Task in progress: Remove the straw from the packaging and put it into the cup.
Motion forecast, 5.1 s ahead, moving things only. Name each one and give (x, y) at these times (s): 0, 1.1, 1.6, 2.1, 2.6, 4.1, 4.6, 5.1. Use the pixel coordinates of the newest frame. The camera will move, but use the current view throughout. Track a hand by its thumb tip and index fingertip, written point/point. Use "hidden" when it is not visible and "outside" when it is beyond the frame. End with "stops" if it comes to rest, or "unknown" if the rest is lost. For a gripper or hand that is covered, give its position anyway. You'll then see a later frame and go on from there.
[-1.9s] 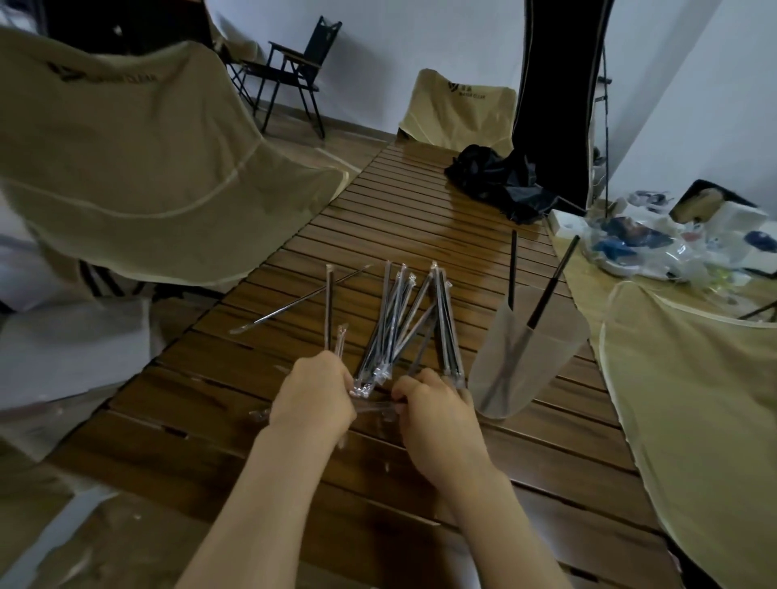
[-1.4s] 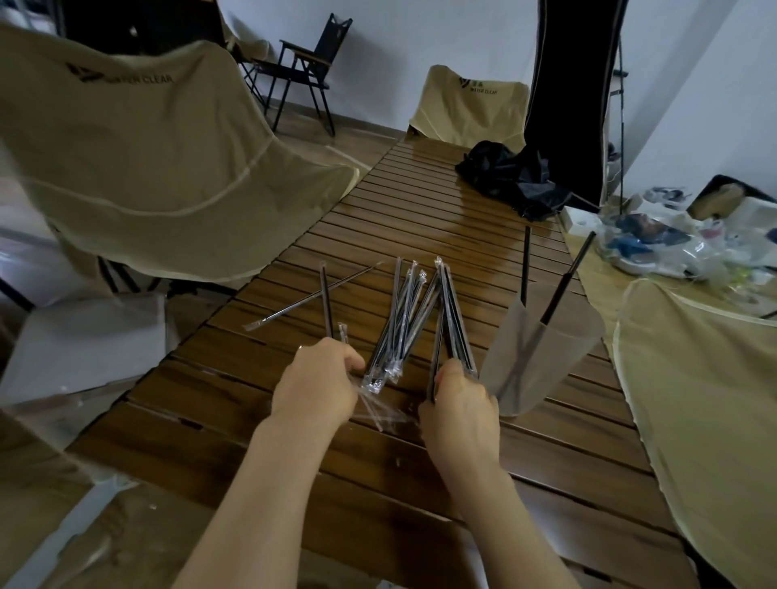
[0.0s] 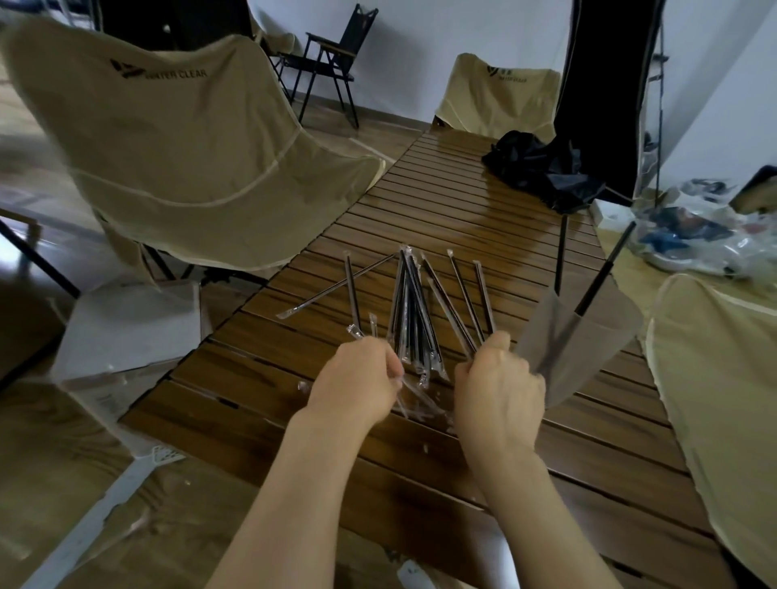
black drinking straw: (452, 313) (349, 323) (348, 328) (336, 326) (328, 326) (333, 362) (310, 344) (333, 344)
clear plastic straw wrapper: (452, 313) (347, 323) (344, 328) (334, 326) (326, 326) (329, 362) (313, 344) (331, 343)
left hand: (399, 375)/(406, 368) (436, 327)/(442, 317) (431, 330)/(436, 326) (431, 328)/(432, 329) (425, 329)/(426, 331) (414, 341)/(412, 354) (392, 325)/(390, 336) (419, 354)/(422, 348)
right hand: (468, 355)/(480, 352) (465, 323)/(459, 324) (465, 335)/(458, 337) (459, 346)/(453, 353) (451, 347)/(443, 351) (452, 341)/(438, 341) (456, 387)/(450, 388) (439, 355)/(433, 345)

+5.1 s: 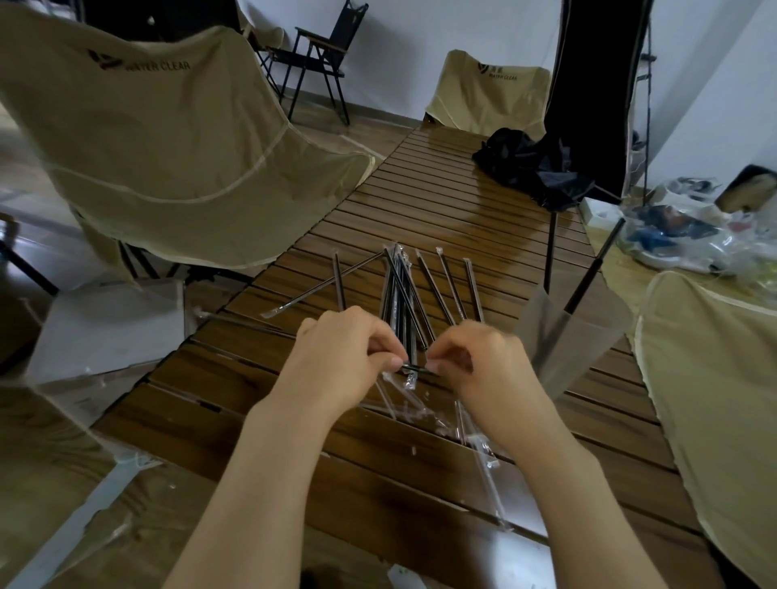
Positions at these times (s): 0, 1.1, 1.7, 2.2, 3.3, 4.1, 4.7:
black drinking straw: (318, 344) (308, 343) (316, 347) (291, 340) (314, 337) (328, 334) (321, 344)
clear plastic straw wrapper: (316, 344) (311, 343) (311, 347) (287, 340) (307, 336) (312, 329) (300, 340)
left hand: (407, 353)/(410, 347) (388, 334)/(389, 337) (401, 345)/(404, 346) (372, 320)/(378, 332) (401, 350)/(404, 348) (412, 361)/(415, 356) (406, 358)/(408, 346)
right hand: (428, 354)/(421, 345) (452, 381)/(444, 371) (438, 369)/(433, 376) (459, 355)/(452, 366) (430, 356)/(423, 358) (443, 370)/(450, 368) (425, 358)/(417, 352)

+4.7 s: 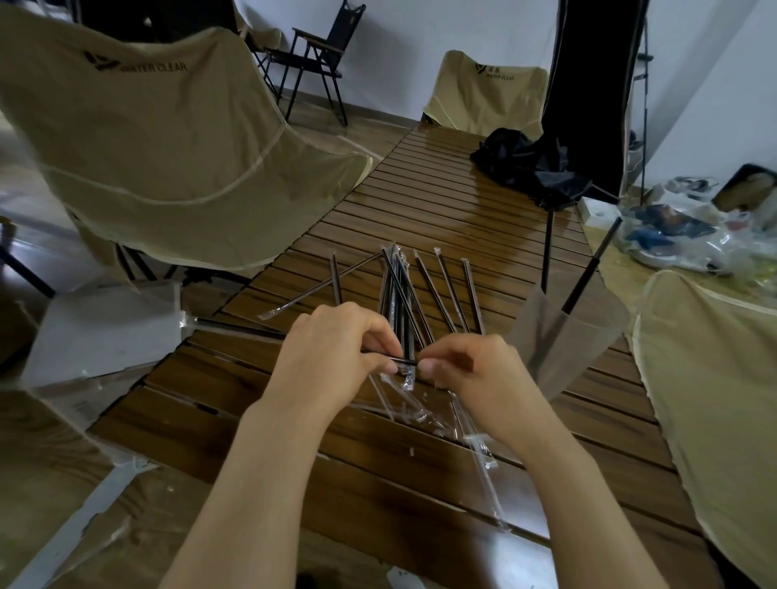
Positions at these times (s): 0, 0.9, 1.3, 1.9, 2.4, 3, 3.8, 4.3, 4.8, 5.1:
black drinking straw: (318, 345) (389, 331) (443, 311) (539, 265) (651, 248) (613, 330) hidden hidden hidden hidden
clear plastic straw wrapper: (297, 341) (318, 351) (317, 352) (364, 375) (364, 389) (362, 376) (331, 388) (331, 388) (331, 388) hidden
black drinking straw: hidden hidden hidden hidden (423, 302) (423, 302) (415, 312) (420, 310) (409, 314) (430, 297)
clear plastic straw wrapper: hidden hidden hidden hidden (423, 302) (423, 302) (415, 312) (420, 310) (409, 314) (430, 297)
left hand: (403, 359)/(405, 347) (403, 328)/(406, 323) (402, 332)/(403, 329) (458, 349)/(455, 350) (464, 379)/(466, 375) (445, 372)/(451, 362) (391, 375)/(394, 350) (418, 343)/(420, 339) (425, 352)/(423, 346) (422, 361)/(416, 350)
right hand: (423, 359)/(415, 353) (457, 317)/(447, 307) (502, 282)/(484, 280) (566, 250)/(546, 236) (696, 244)/(667, 226) (582, 293)/(599, 266) (457, 368)/(453, 363) (460, 356)/(459, 351) (424, 362)/(432, 363) (438, 360)/(440, 354)

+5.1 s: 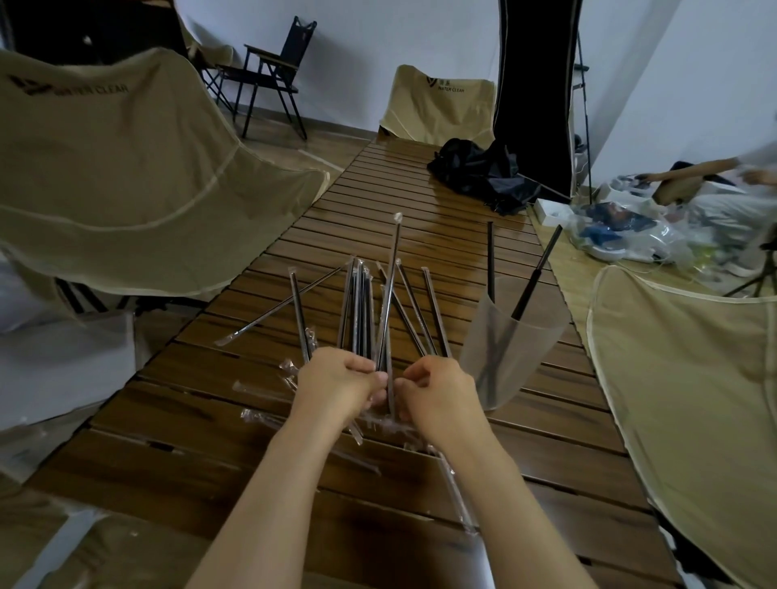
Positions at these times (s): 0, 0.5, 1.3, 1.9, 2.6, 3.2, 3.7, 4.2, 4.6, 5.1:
black drinking straw: (387, 310) (385, 344) (381, 348) (345, 355) (355, 369) (354, 368) (355, 377) (363, 410) (362, 393) (351, 397)
clear plastic straw wrapper: (387, 310) (385, 344) (381, 348) (345, 355) (355, 369) (354, 368) (355, 377) (363, 410) (362, 393) (326, 393)
left hand: (383, 374)/(378, 363) (312, 395)/(314, 383) (365, 349)/(369, 350) (350, 347)/(353, 348) (365, 348)/(364, 351) (365, 361)/(367, 355) (358, 354)/(358, 356) (338, 392)/(339, 385) (371, 388)/(375, 389) (363, 394)/(368, 384)
right hand: (399, 371)/(401, 365) (406, 338)/(404, 339) (383, 343)/(374, 347) (374, 367)/(407, 304) (378, 365)/(366, 368) (391, 358)/(376, 363) (381, 374)/(369, 377) (389, 400)/(379, 405) (389, 381)/(381, 386) (387, 381)/(380, 377)

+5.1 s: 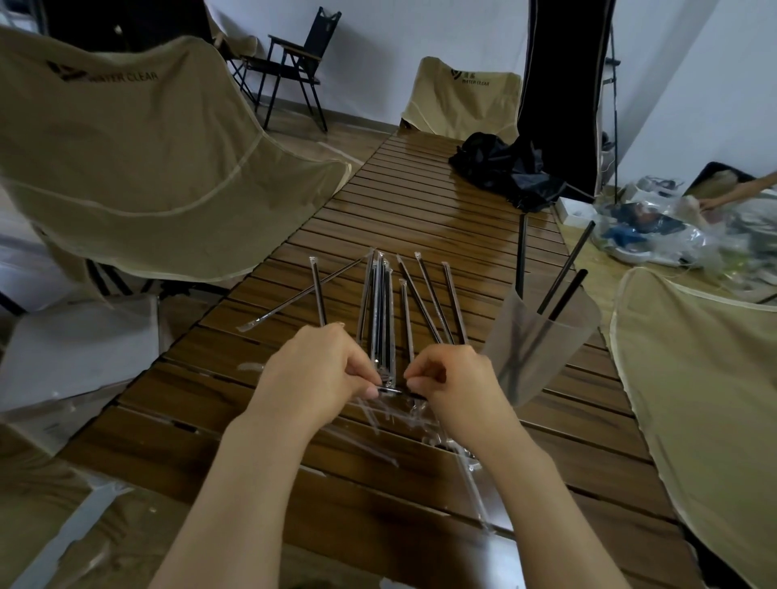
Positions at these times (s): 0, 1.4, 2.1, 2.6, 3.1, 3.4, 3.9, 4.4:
black drinking straw: (370, 389) (343, 388) (348, 381) (346, 375) (333, 365) (340, 372) (342, 380) (337, 379)
clear plastic straw wrapper: (346, 384) (319, 382) (323, 372) (321, 368) (315, 362) (320, 370) (309, 383) (306, 379)
left hand: (383, 386)/(388, 376) (367, 395)/(374, 382) (378, 395)/(387, 380) (375, 380)/(383, 370) (373, 356)/(375, 365) (377, 351)/(373, 384) (374, 358)/(374, 395) (380, 362)/(382, 376)
right hand: (407, 374)/(400, 370) (391, 382)/(388, 382) (408, 381)/(404, 381) (393, 386)/(389, 385) (405, 378)/(403, 396) (412, 374)/(406, 388) (397, 378)/(392, 377) (395, 370)/(388, 373)

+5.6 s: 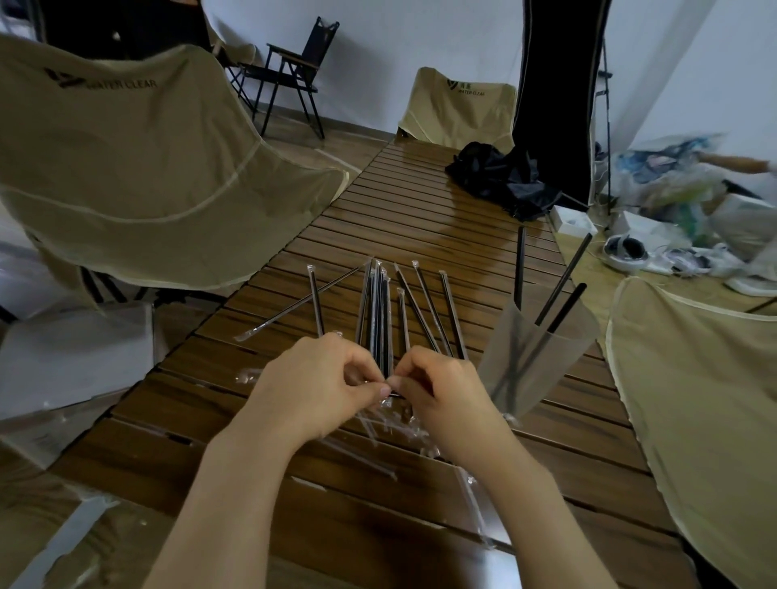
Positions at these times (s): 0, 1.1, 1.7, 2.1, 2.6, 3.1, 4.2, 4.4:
black drinking straw: (346, 384) (324, 359) (413, 347) (453, 308) (553, 261) (542, 330) (516, 324) (516, 324)
clear plastic straw wrapper: (313, 381) (250, 364) (278, 376) (272, 386) (316, 395) (326, 403) stops
black straw in clear wrapper: (406, 347) (406, 347) (406, 347) (406, 347) (406, 347) (406, 347) (419, 358) (418, 339)
left hand: (398, 382)/(389, 388) (310, 347)/(312, 348) (349, 368)/(355, 362) (348, 371)/(352, 364) (371, 385)/(391, 348) (394, 392)/(411, 370) (381, 388)/(387, 367) (391, 362)/(391, 334)
right hand: (388, 375)/(389, 379) (392, 399)/(409, 360) (466, 330)/(449, 330) (491, 281)/(467, 289) (577, 242)/(543, 245) (554, 284)/(536, 303) (436, 383)/(440, 354) (435, 366)/(445, 340)

